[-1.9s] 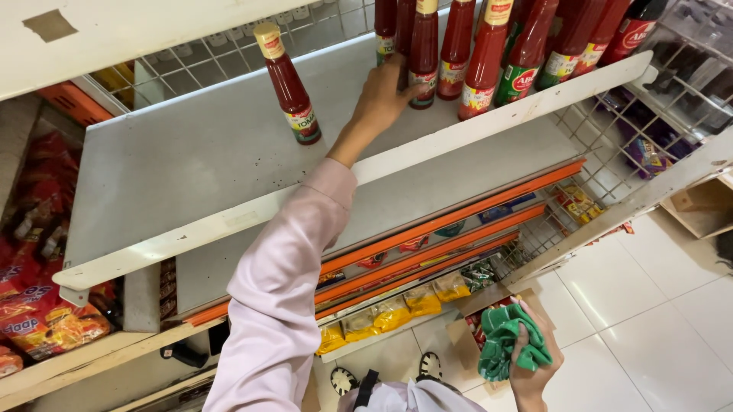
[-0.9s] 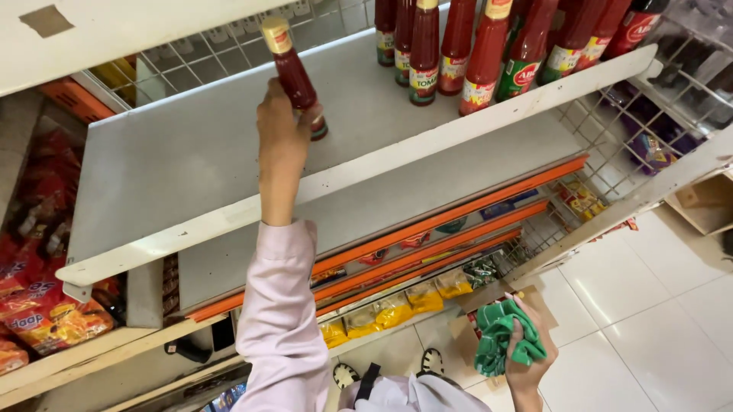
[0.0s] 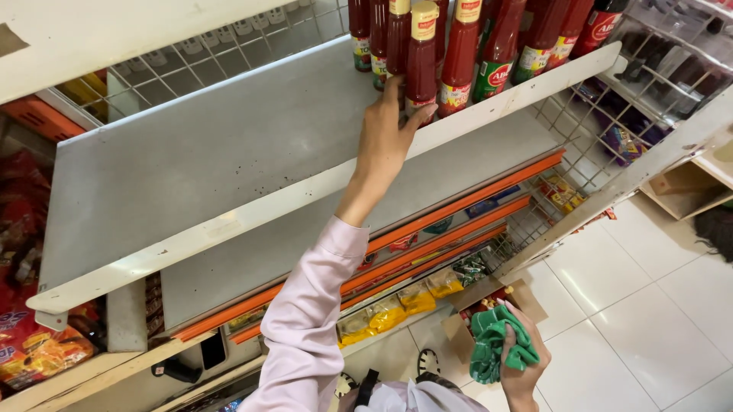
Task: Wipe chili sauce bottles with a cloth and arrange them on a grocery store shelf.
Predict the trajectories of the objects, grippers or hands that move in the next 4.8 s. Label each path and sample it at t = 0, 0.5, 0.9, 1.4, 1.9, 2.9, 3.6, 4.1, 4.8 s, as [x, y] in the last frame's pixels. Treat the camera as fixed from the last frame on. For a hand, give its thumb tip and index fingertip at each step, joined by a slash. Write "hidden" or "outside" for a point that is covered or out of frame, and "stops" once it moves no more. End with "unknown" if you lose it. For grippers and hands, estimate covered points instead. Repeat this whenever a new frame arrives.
tomato sauce bottle with yellow-green label: [421, 66] [427, 68] [420, 69] [413, 159] stops
green striped cloth: [499, 342] [498, 343] [501, 344] [516, 357] outside [525, 299] [523, 368] [582, 349] [392, 355]
chili sauce bottle with yellow-red label: hidden hidden hidden hidden hidden hidden [488, 318] [478, 311] [376, 297]
left hand: [434, 104]/[406, 76] [433, 110]/[418, 90] [428, 115]/[413, 93] [438, 142]/[413, 111] [511, 293]/[510, 280] [516, 298]/[513, 299] [489, 304]/[496, 309] [470, 289]/[490, 299] [359, 298]/[376, 276]
right hand: [508, 321]/[510, 306] [505, 322]/[509, 307] [508, 323]/[511, 308] [534, 340]/[531, 328] [621, 408]/[592, 400] [520, 298]/[538, 304] [537, 357]/[529, 356] [574, 342]/[602, 322] [381, 362]/[381, 338]

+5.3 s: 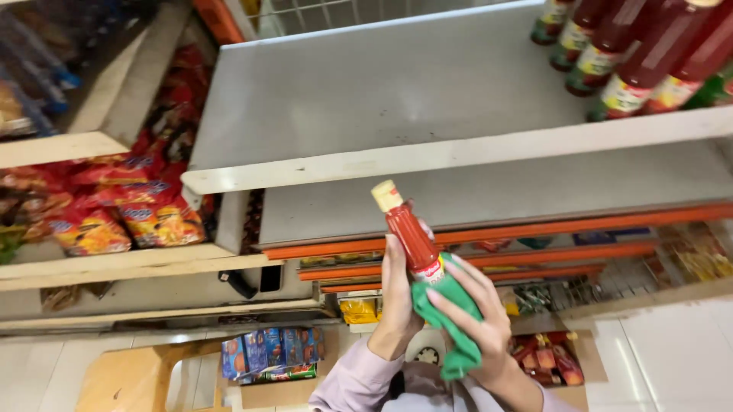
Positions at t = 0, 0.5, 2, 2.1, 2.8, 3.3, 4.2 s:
green striped cloth: [450, 315] [464, 313] [492, 330] [486, 330] [457, 321] [458, 293] [444, 316]
chili sauce bottle with yellow-red label: [412, 240] [395, 263] [408, 298] [405, 296] [399, 264] [414, 257] [469, 249]
left hand: [392, 238]/[419, 216] [352, 257]/[371, 219] [368, 302]/[366, 250] [369, 304]/[367, 251] [386, 274]/[388, 241] [400, 266]/[401, 231] [455, 285]/[440, 247]
right hand: [434, 308]/[433, 283] [455, 313]/[467, 298] [491, 332]/[493, 287] [491, 330]/[490, 287] [436, 322]/[437, 293] [426, 307]/[441, 243] [427, 332]/[434, 288]

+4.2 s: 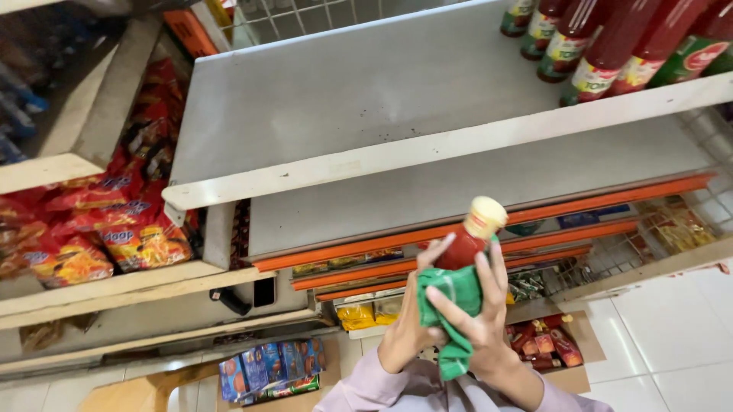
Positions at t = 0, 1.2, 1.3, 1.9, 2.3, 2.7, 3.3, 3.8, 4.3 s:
green striped cloth: [450, 311] [624, 261] [686, 244] [619, 254] [566, 258] [549, 236] [418, 269] [505, 228] [503, 193]
chili sauce bottle with yellow-red label: [467, 244] [522, 260] [520, 260] [536, 304] [508, 289] [440, 268] [410, 247] [443, 263] [405, 245]
left hand: [457, 280]/[439, 244] [512, 283]/[520, 268] [512, 274]/[514, 253] [516, 287]/[543, 311] [515, 299]/[512, 287] [433, 277]/[447, 268] [381, 271]/[389, 222] [430, 280]/[436, 246] [432, 266]/[426, 242]
right hand: [434, 329]/[438, 284] [645, 254]/[640, 222] outside/[707, 201] [707, 222]/[626, 260] [595, 237]/[545, 237] [580, 263]/[553, 222] [405, 297]/[421, 270] [520, 226]/[498, 206] [532, 167]/[506, 140]

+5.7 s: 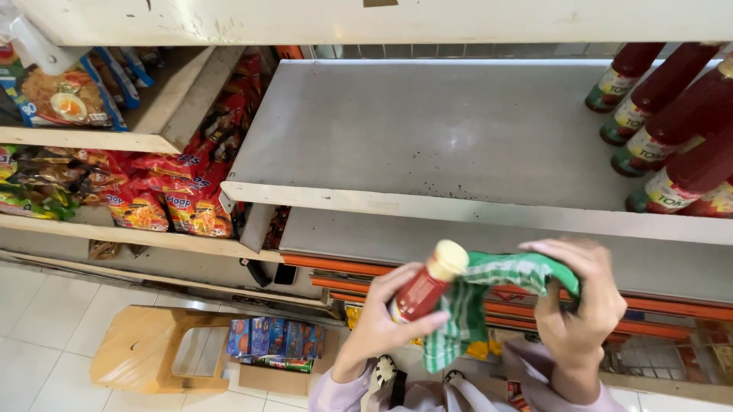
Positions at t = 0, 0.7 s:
green striped cloth: [487, 295] [439, 177]
chili sauce bottle with yellow-red label: [424, 288] [360, 236]
left hand: [439, 313]/[434, 279] [389, 244]/[367, 217]
right hand: [543, 273]/[536, 245] [418, 206]/[424, 162]

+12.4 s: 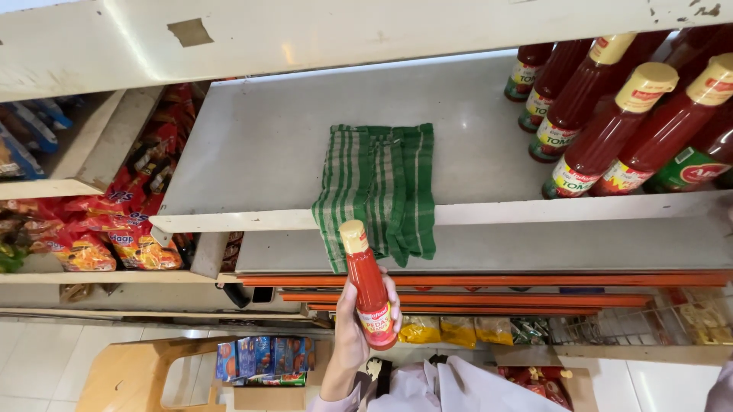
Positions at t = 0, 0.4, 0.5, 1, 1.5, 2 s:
chili sauce bottle with yellow-red label: [369, 286] [371, 287] [372, 288] [373, 294] [370, 296] [445, 311]
chili sauce bottle with yellow-red label: [662, 132] [662, 132] [662, 132] [657, 134] [663, 86] [660, 76]
left hand: [349, 282]/[381, 271] [352, 284]/[384, 274] [353, 286]/[384, 276] [355, 290]/[386, 279] [351, 290]/[384, 281] [460, 333]/[443, 281]

